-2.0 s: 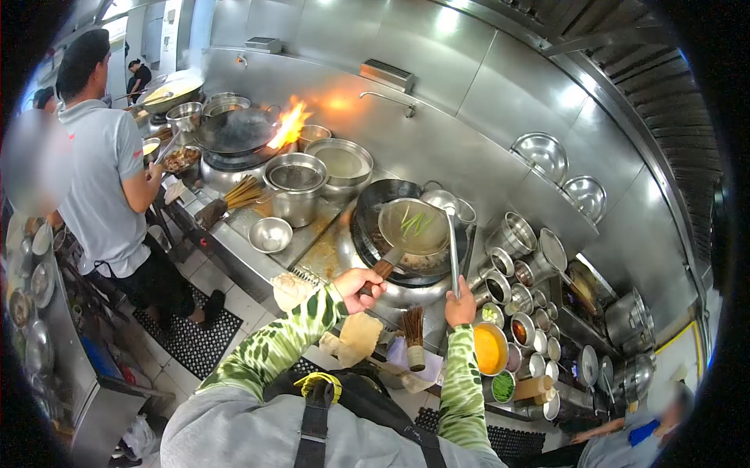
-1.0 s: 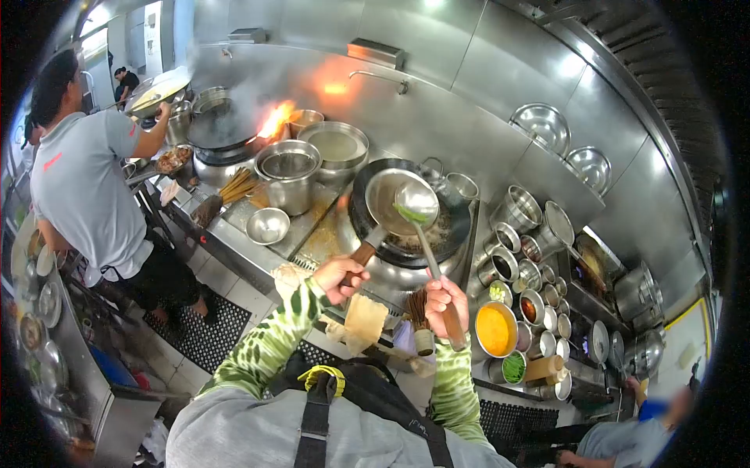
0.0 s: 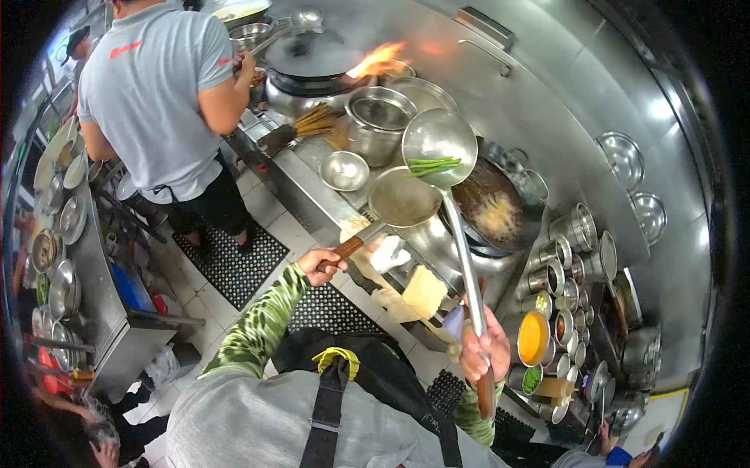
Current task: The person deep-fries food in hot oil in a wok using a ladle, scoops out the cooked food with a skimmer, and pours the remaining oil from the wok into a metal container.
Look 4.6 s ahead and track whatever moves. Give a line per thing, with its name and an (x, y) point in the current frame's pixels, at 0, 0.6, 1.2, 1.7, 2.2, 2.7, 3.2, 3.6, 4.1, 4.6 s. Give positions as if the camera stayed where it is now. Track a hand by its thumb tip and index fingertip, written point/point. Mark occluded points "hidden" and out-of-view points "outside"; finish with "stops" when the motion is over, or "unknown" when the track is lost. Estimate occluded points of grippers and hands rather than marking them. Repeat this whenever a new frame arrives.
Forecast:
long steel ladle: (441, 154) (293, 183) (397, 178) (337, 169) (209, 227) (117, 251) (124, 232) (164, 232) (279, 185) (496, 286)
small steel bowl: (343, 171) (343, 171) (342, 171) (288, 186) (188, 252) (118, 282) (97, 311) stops
bunch of green vegetable stalks: (434, 166) (244, 181) (377, 170) (318, 163) (165, 244) (115, 282) (96, 313) (92, 312) hidden hidden
left hand: (337, 256)/(347, 257) (311, 244)/(317, 251) (326, 185)/(324, 190) (272, 204)/(268, 208) (184, 266)/(183, 271) (120, 307)/(120, 311) (104, 329)/(106, 331) (110, 314)/(121, 313) (269, 321)/(268, 325) (308, 324)/(301, 325)
right hand: (487, 336)/(473, 299) (329, 307)/(312, 285) (429, 279)/(420, 261) (386, 276)/(378, 251) (274, 297)/(262, 274) (186, 306)/(162, 281) (185, 297)/(172, 268) (212, 301)/(205, 273) (382, 348)/(375, 307) (466, 365)/(482, 351)

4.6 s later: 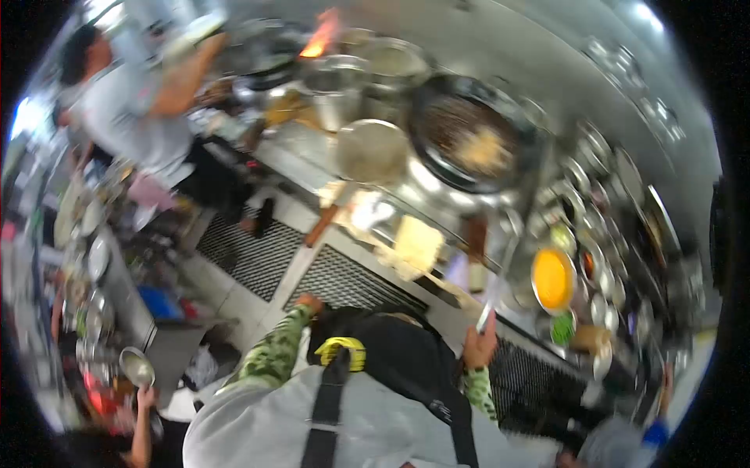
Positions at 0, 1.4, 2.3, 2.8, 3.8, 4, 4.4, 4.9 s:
left hand: (320, 302)/(315, 305) (365, 290)/(362, 269) (392, 290)/(390, 279) (399, 271)/(395, 267) (409, 278)/(399, 286) (387, 265)/(384, 265) (403, 300)/(422, 292) (393, 307)/(418, 298)
right hand: (475, 327)/(494, 310) (373, 273)/(365, 276) (389, 282)/(383, 283) (406, 265)/(391, 271) (398, 270)/(386, 276) (384, 295)/(380, 293) (399, 310)/(384, 321) (382, 309)/(368, 314)

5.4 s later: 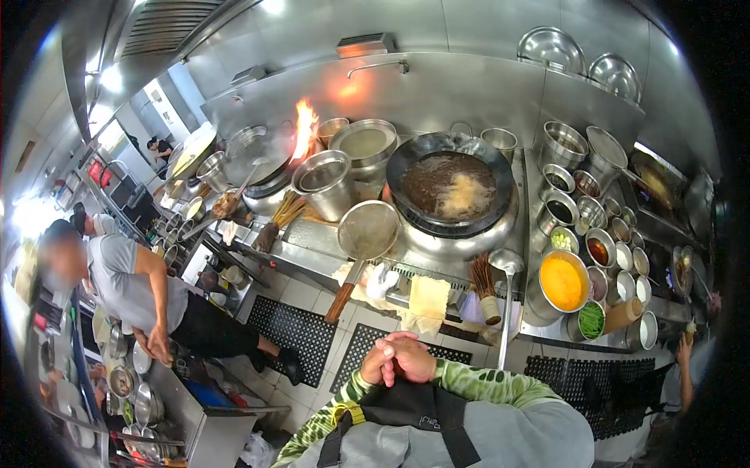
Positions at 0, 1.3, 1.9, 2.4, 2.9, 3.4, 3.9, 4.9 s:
left hand: (391, 349)/(415, 337) (391, 355)/(397, 338) (395, 353)/(397, 336) (398, 356)/(399, 334) (396, 361)/(406, 338) (392, 355)/(405, 349) (389, 357)/(402, 347) (393, 361)/(397, 351)
right hand: (382, 341)/(388, 368) (379, 345)/(389, 371) (383, 346)/(378, 353) (385, 341)/(385, 359) (386, 363)/(397, 359) (386, 368)/(386, 358) (381, 377)/(382, 367) (381, 384)/(376, 372)

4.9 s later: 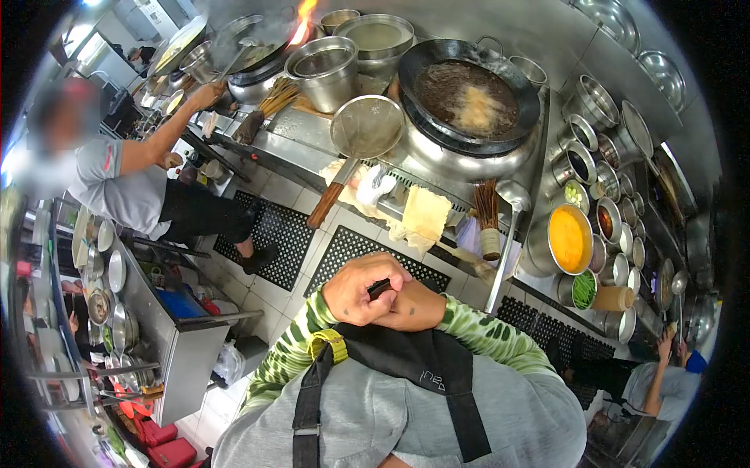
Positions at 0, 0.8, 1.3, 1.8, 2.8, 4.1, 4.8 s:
right hand: (369, 319)/(363, 301) (368, 317)/(365, 302) (363, 323)/(359, 305) (360, 325)/(363, 313) (360, 331)/(380, 327) (363, 334)/(358, 318) (361, 329)/(375, 322)

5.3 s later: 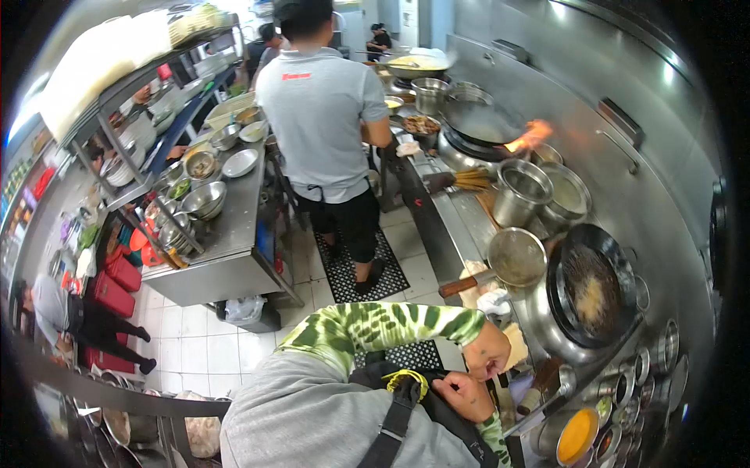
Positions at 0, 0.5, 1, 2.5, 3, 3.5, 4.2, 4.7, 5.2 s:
right hand: (437, 384)/(447, 390) (438, 386)/(445, 391) (439, 385)/(445, 389) (445, 399)/(446, 402) (447, 387)/(449, 391) (439, 387)/(446, 394) (436, 392)/(443, 394) (437, 390)/(445, 394) (442, 387)/(446, 387)

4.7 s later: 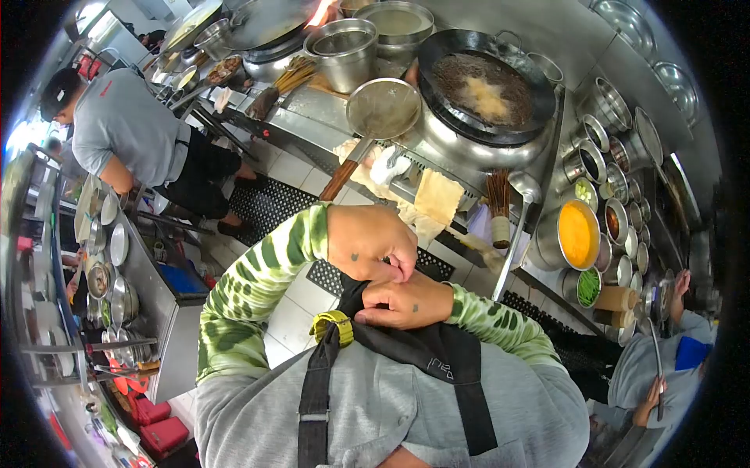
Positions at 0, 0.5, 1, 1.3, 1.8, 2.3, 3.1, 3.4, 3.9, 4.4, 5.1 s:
left hand: (392, 278)/(399, 275) (399, 284)/(399, 272) (391, 287)/(391, 274) (392, 276)/(405, 273) (387, 283)/(389, 281) (385, 280)/(389, 277) (388, 277)/(390, 272) (389, 281)/(388, 275) (384, 288)/(384, 283) (385, 284)/(388, 280) (383, 287)/(393, 280)

